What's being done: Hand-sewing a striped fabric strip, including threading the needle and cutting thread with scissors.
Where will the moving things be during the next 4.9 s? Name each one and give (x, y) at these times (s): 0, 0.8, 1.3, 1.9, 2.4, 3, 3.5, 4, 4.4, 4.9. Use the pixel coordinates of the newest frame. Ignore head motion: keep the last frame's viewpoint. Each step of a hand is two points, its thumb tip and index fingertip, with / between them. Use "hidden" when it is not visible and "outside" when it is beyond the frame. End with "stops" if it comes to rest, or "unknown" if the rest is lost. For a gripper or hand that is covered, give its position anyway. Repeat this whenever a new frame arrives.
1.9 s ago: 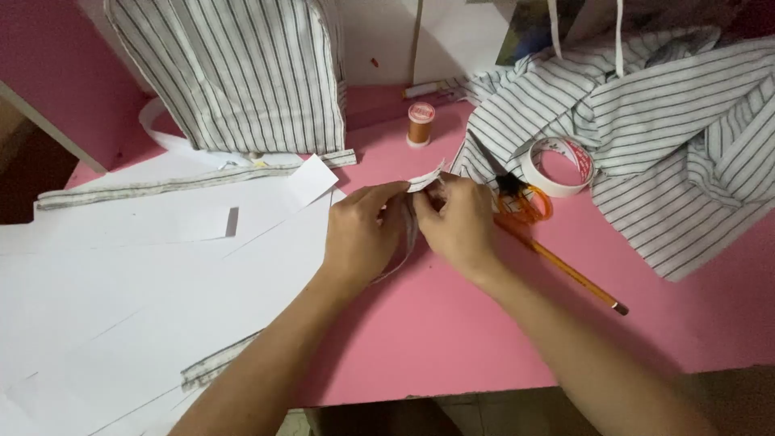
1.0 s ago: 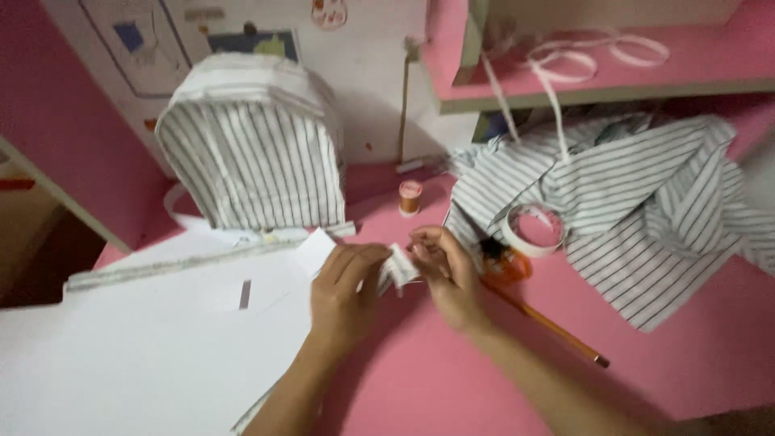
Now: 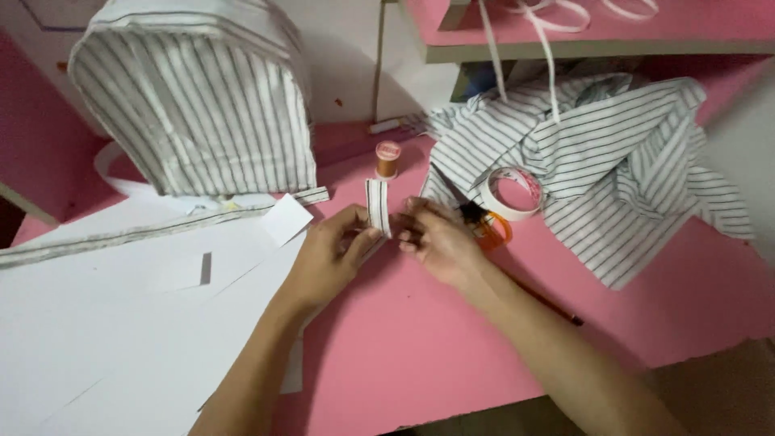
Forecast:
striped fabric strip: (379, 220) (363, 251) (360, 265) (370, 259) (361, 246) (357, 281) (352, 287) (350, 284) (349, 284) (391, 205)
sewing needle: hidden hidden hidden (394, 194) (389, 198) (377, 217) (377, 218) (376, 218) (375, 218) hidden
left hand: (376, 231)/(377, 235) (359, 217)/(360, 215) (359, 216)/(361, 212) (382, 228)/(351, 206) (358, 213)/(340, 190) (373, 220)/(374, 215) (370, 221)/(367, 214) (365, 218)/(361, 212) (366, 220)/(362, 213) (364, 228)/(374, 222)
right hand: (404, 204)/(408, 205) (389, 232)/(383, 218) (390, 230)/(383, 227) (390, 216)/(386, 209) (390, 218)/(386, 209) (388, 229)/(374, 216) (390, 234)/(374, 221) (389, 233)/(375, 222) (386, 229)/(375, 222) (391, 226)/(378, 222)

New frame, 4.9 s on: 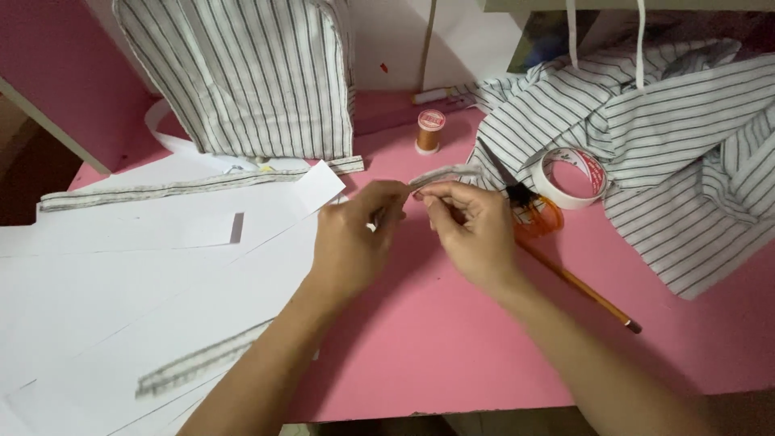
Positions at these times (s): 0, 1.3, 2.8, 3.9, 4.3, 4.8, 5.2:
striped fabric strip: (430, 177) (386, 240) (395, 246) (406, 261) (395, 221) (319, 212) (288, 238)
left hand: (399, 200)/(410, 194) (409, 203)/(403, 179) (407, 197)/(409, 203) (416, 214)/(412, 188) (396, 234)/(387, 249) (221, 263)/(230, 285) (126, 301)/(114, 328)
right hand: (429, 200)/(415, 194) (416, 198)/(415, 202) (450, 183)/(449, 180) (434, 187)/(431, 181) (469, 162)/(470, 160) (461, 164)/(458, 161) (437, 190)/(427, 180)

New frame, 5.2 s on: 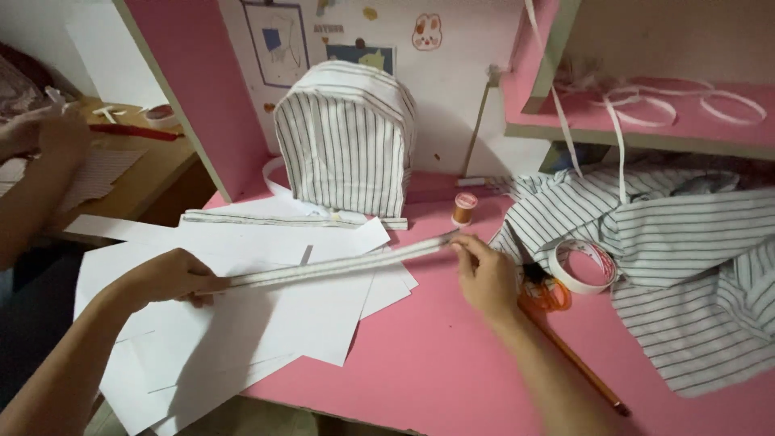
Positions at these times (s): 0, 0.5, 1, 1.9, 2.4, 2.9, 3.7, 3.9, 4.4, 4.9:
striped fabric strip: (341, 265) (332, 272) (348, 273) (343, 277) (367, 327) (340, 332) (391, 371) (391, 371) (410, 360) (383, 300)
sewing needle: hidden hidden hidden hidden hidden hidden hidden (434, 269) (454, 267) (471, 266)
pile of white paper sheets: (230, 309) (230, 309) (230, 309) (230, 309) (207, 309) (217, 303) (217, 303) (217, 303) (217, 303) (235, 306)
left hand: (230, 285)/(216, 302) (209, 280)/(198, 253) (269, 290)/(266, 283) (262, 293)/(260, 293) (282, 315)/(275, 317) (283, 324)/(292, 324) outside/(191, 342) (263, 376)/(289, 308) (321, 315)/(331, 319) (358, 273)/(366, 262)
right hand: (457, 249)/(451, 240) (496, 237)/(494, 232) (453, 261)/(453, 261) (448, 271)/(444, 270) (406, 279)/(403, 266) (360, 308)/(349, 297) (367, 297)/(364, 297) (445, 270)/(442, 267) (497, 273)/(497, 274) (481, 268)/(478, 265)

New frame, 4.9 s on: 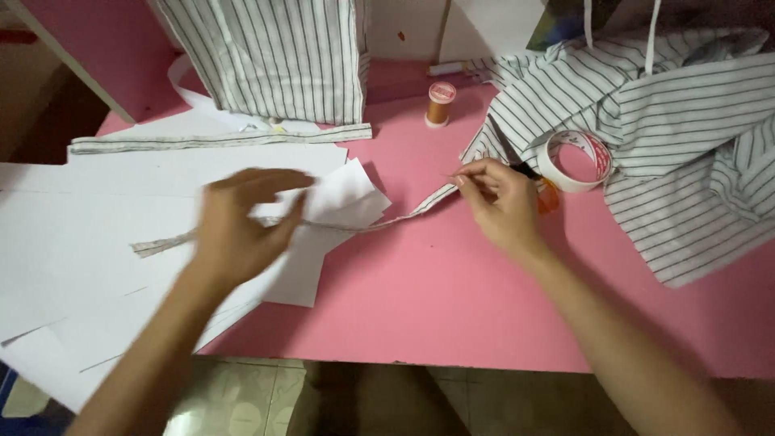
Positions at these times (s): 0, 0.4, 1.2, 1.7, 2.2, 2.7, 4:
striped fabric strip: (345, 228) (369, 235) (427, 198) (450, 176) (428, 195) (440, 188) (439, 188)
sewing needle: (448, 176) hidden hidden hidden (418, 166) (421, 161) (421, 161)
pile of white paper sheets: (151, 260) (182, 257) stops
left hand: (307, 200)/(315, 185) (411, 217)/(409, 212) (418, 209)/(423, 191) (429, 200)/(434, 193) stops
right hand: (459, 177)/(456, 174) (454, 182)/(452, 179) (444, 202)/(443, 197) (448, 196)/(443, 186) (433, 166)/(426, 165) (453, 190)/(447, 187) (451, 201)/(448, 200)

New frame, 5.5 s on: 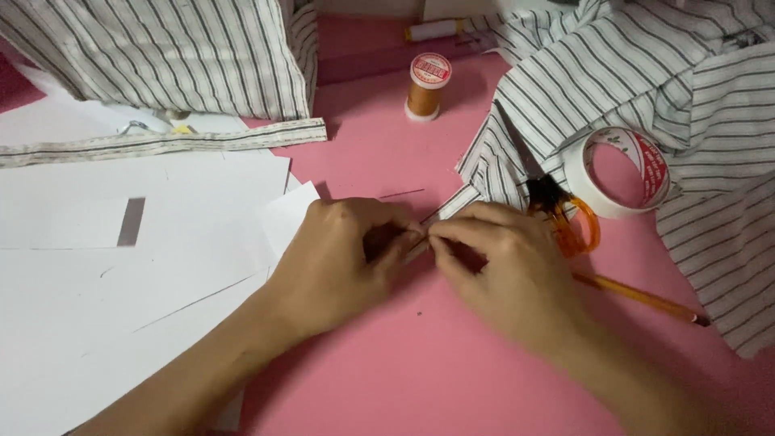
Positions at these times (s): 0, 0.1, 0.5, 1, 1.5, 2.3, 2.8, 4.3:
striped fabric strip: (421, 240) (416, 244) (415, 240) (421, 239) (426, 238) (416, 245) (429, 234) (437, 229)
left hand: (406, 243)/(420, 246) (404, 237)/(422, 236) (423, 256)/(420, 254) (421, 261)/(425, 255) (405, 231)/(413, 246) (436, 262)/(420, 256) (443, 286)/(405, 265) (419, 254)/(424, 250)
right hand: (441, 239)/(430, 228) (440, 241)/(430, 231) (445, 243)/(431, 230) (446, 240)/(435, 228) (443, 256)/(430, 245) (440, 242)/(434, 232) (437, 257)/(431, 255) (439, 245)/(421, 253)

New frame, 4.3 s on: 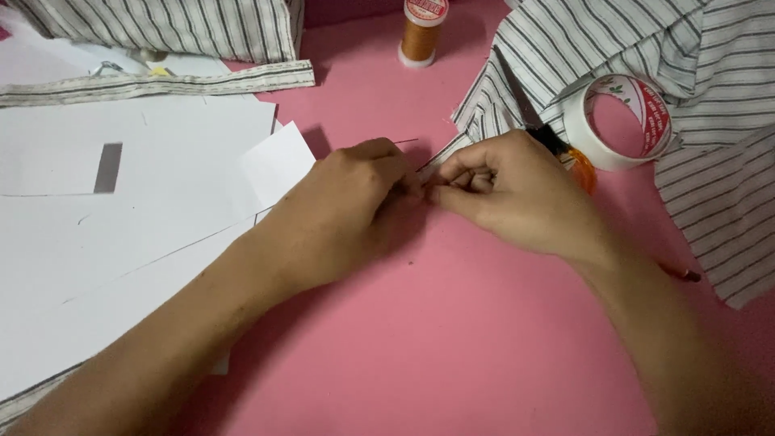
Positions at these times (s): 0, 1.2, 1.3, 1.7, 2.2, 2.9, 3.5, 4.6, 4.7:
striped fabric strip: (429, 173) (421, 181) (421, 180) (422, 180) (417, 184) stops
left hand: (409, 197)/(414, 194) (409, 196)/(416, 206) (412, 191)/(403, 208) (412, 195)/(398, 201) (412, 185)/(419, 190) (415, 183)/(414, 185) (411, 181)/(401, 192) (403, 195)/(404, 188) (393, 194)/(401, 182)
right hand: (431, 191)/(412, 199) (433, 189)/(418, 187) (434, 189)/(425, 192) (446, 188)/(428, 186) (440, 184)/(429, 183) (426, 180)/(421, 175) (436, 185)/(432, 188) (445, 185)/(432, 181) (446, 186)/(430, 183)

